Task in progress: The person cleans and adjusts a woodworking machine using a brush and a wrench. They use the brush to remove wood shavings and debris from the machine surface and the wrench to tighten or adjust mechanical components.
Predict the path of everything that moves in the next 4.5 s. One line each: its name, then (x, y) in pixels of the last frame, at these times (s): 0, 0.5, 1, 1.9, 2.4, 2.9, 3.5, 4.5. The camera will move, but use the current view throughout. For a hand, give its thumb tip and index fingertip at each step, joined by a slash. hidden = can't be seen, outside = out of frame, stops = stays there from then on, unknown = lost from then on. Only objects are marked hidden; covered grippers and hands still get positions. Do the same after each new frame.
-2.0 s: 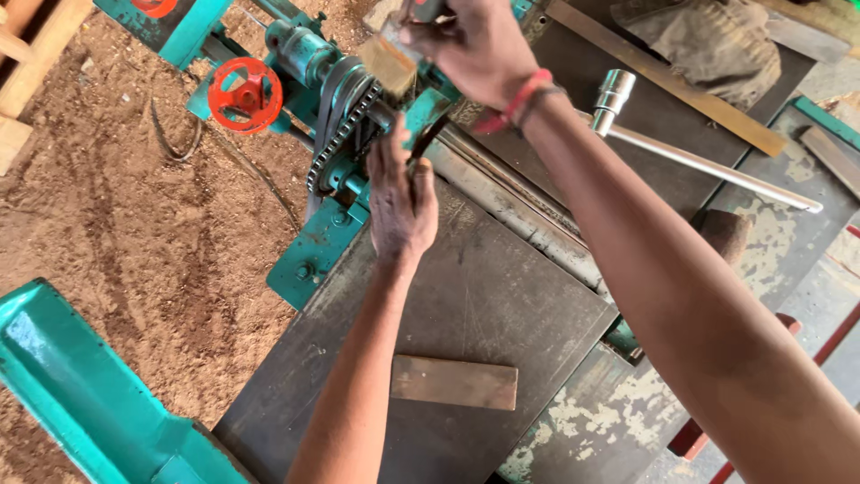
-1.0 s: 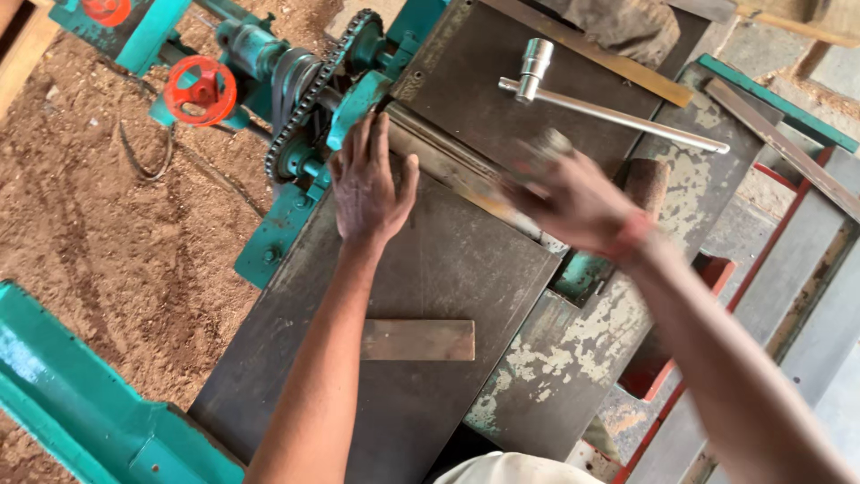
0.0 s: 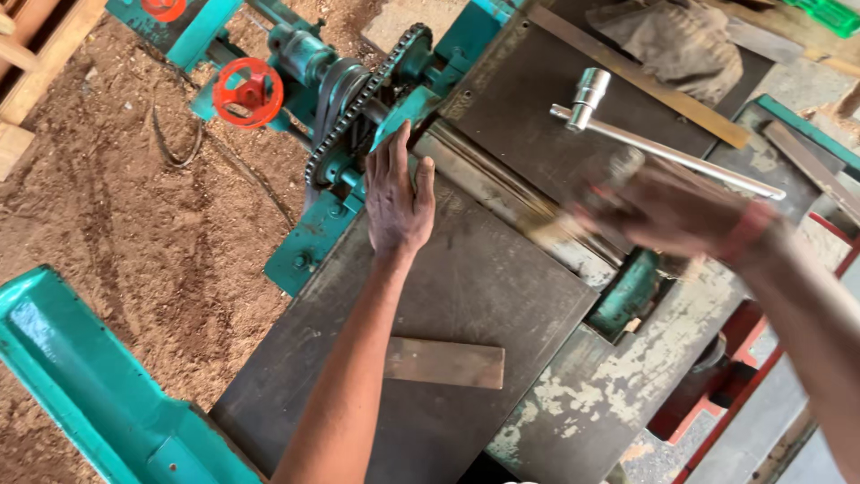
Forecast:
paint brush: (580, 206) (478, 122) (612, 208) (755, 225) stops
steel cylindrical cutter head: (511, 199) (511, 199) (511, 199) (540, 221) (527, 204) (545, 207) (519, 209) (516, 207)
left hand: (428, 154)/(404, 120) (440, 169)/(415, 125) (439, 165)/(418, 126) (447, 155)/(410, 141) (501, 194)/(453, 138) (512, 226)/(514, 206) (499, 204)/(489, 176) (511, 211)/(480, 183)
right hand: (612, 221)/(625, 237) (485, 110)/(507, 110) (626, 234)/(616, 217) (791, 270)/(781, 286) (583, 259)/(582, 255) (694, 340)/(727, 310) (659, 368)/(702, 363) (681, 381)/(709, 380)

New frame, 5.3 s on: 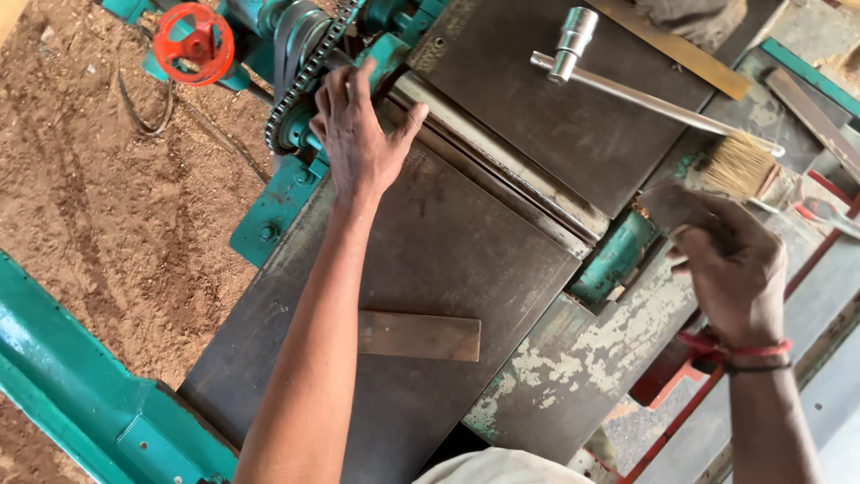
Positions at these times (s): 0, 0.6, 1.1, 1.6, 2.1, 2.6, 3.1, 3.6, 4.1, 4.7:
curled brown sandpaper piece: (676, 211) (584, 196) (543, 180) (533, 189) (502, 174) (525, 193) (529, 199) (571, 176) (540, 177) (540, 179)
steel cylindrical cutter head: (497, 164) (488, 158) (473, 142) (473, 143) (467, 143) (474, 148) (477, 151) (487, 161) (477, 152) (468, 151)
left hand: (429, 104)/(372, 61) (419, 103)/(376, 93) (425, 97)/(376, 93) (427, 95)/(381, 93) (427, 101)/(381, 93) (429, 100)/(380, 90) (421, 103)/(375, 96) stops
right hand: (691, 230)/(688, 207) (586, 199)/(585, 165) (552, 196)/(539, 162) (523, 189)/(525, 172) (515, 174)/(496, 161) (528, 196)/(510, 173) (522, 193)/(502, 175) (551, 177)/(544, 139) (503, 179)/(516, 158) (504, 176)/(515, 165)

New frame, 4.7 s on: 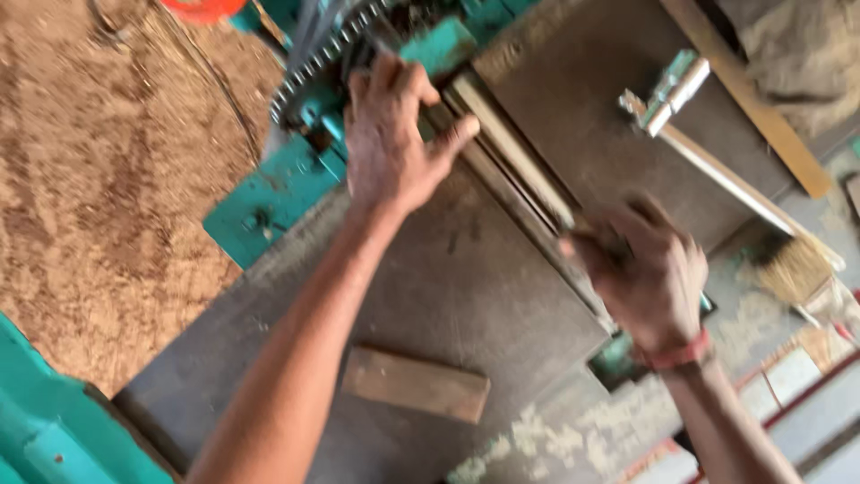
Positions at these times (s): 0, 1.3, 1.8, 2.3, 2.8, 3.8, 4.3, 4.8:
curled brown sandpaper piece: (602, 239) (607, 229) (596, 200) (584, 191) (607, 225) (603, 224) (569, 180) (601, 220)
steel cylindrical cutter head: (527, 188) (539, 195) (536, 180) (526, 171) (539, 192) (537, 181) (519, 156) (535, 183)
right hand: (564, 229)/(580, 220) (569, 214)/(583, 200) (574, 191)/(582, 187) (567, 205)/(578, 206) (573, 211)/(585, 205) (566, 215)/(591, 210) (552, 184)/(580, 191) (562, 206)/(588, 199)

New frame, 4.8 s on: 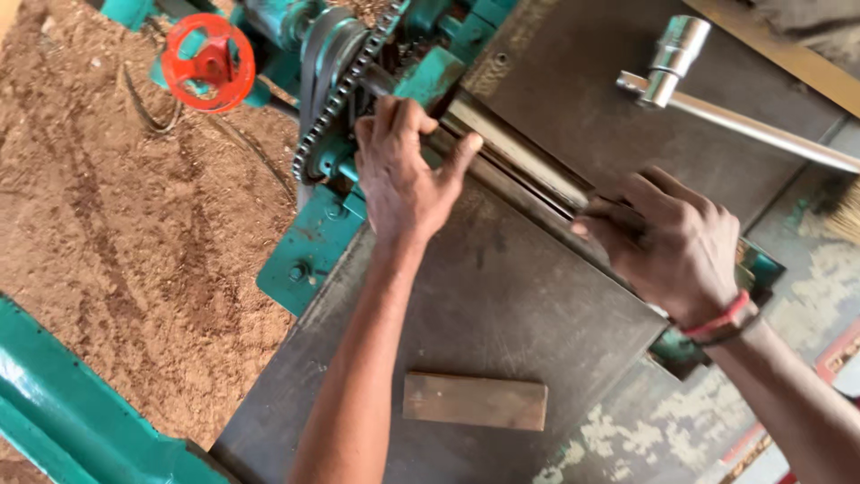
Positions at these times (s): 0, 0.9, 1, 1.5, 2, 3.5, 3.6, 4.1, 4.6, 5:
curled brown sandpaper piece: (613, 216) (552, 174) (596, 204) (579, 179) (601, 206) (579, 173) (680, 175) (763, 256) (645, 246) (642, 239)
steel cylindrical cutter head: (540, 188) (504, 162) (533, 181) (519, 157) (532, 182) (523, 172) (567, 200) (566, 200) (555, 187) (557, 202)
right hand: (570, 208)/(596, 196) (530, 178)/(555, 170) (558, 202)/(583, 191) (561, 193)/(583, 188) (565, 202)/(586, 192) (566, 176)/(579, 161) (657, 170)/(649, 138) (756, 272)/(740, 254) (646, 269)/(648, 223) (636, 243)/(625, 225)

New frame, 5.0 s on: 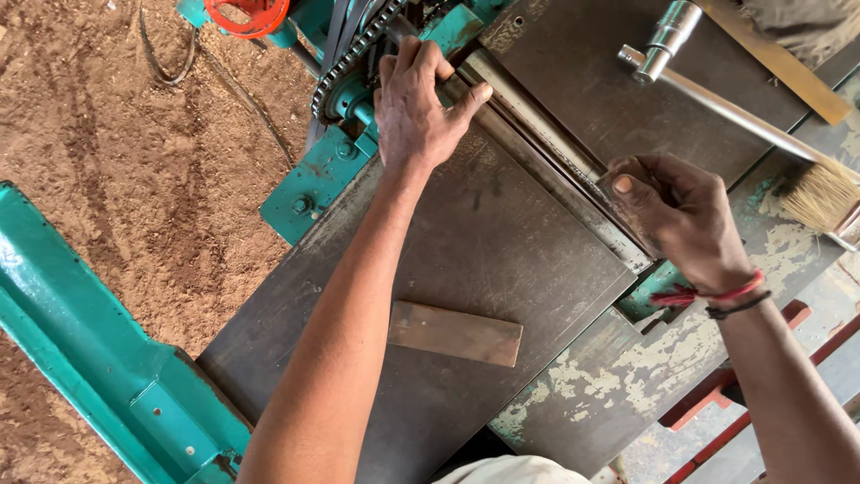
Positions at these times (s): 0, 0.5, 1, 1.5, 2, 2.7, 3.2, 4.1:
curled brown sandpaper piece: (626, 188) (617, 176) (616, 169) (599, 168) (595, 163) (601, 170) (577, 157) (577, 146)
steel cylindrical cutter head: (554, 161) (546, 146) (547, 144) (538, 138) (536, 142) (541, 151) (529, 136) (524, 129)
right hand: (622, 189)/(612, 179) (583, 186)/(615, 180) (583, 183)/(603, 162) (573, 175)/(577, 156) (561, 171)/(572, 155) (563, 176)/(581, 168) (551, 160)/(559, 147) (549, 150)/(560, 140)

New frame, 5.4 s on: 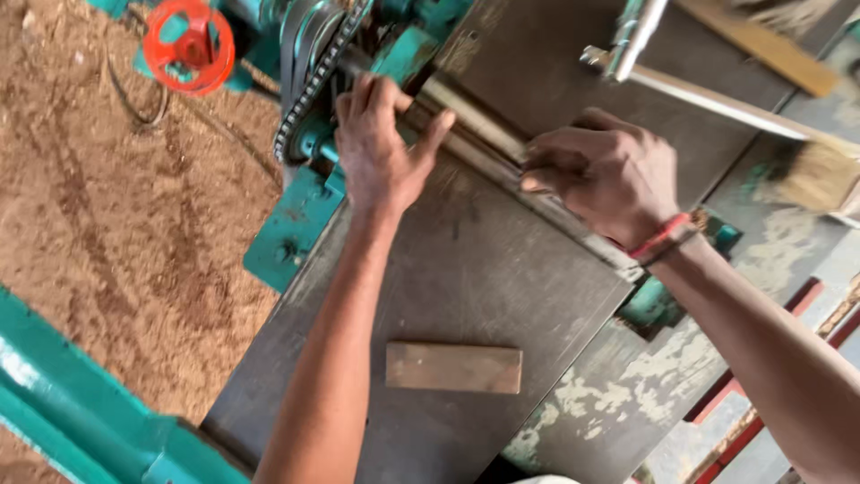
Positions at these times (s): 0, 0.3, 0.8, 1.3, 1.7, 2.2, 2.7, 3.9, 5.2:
curled brown sandpaper piece: (555, 163) (566, 165) (557, 165) (560, 181) (583, 191) (583, 186) (586, 187) (594, 189) (546, 163)
steel cylindrical cutter head: (497, 145) (505, 152) (500, 147) (500, 150) (515, 160) (497, 154) (491, 154) (512, 162) (502, 159)
left hand: (457, 120)/(406, 114) (452, 124)/(402, 118) (454, 114)/(401, 109) (461, 118)/(404, 113) (463, 122)/(410, 114) (447, 142)/(404, 127) (432, 146)/(399, 129) (462, 118)/(408, 112) (455, 121)/(404, 113)
right hand: (528, 174)/(542, 157) (538, 176)/(553, 165) (522, 180)/(531, 164) (531, 182)/(533, 161) (549, 206)/(558, 165) (552, 201)/(577, 168) (555, 197)/(578, 180) (552, 196)/(567, 164) (522, 178)/(533, 155)

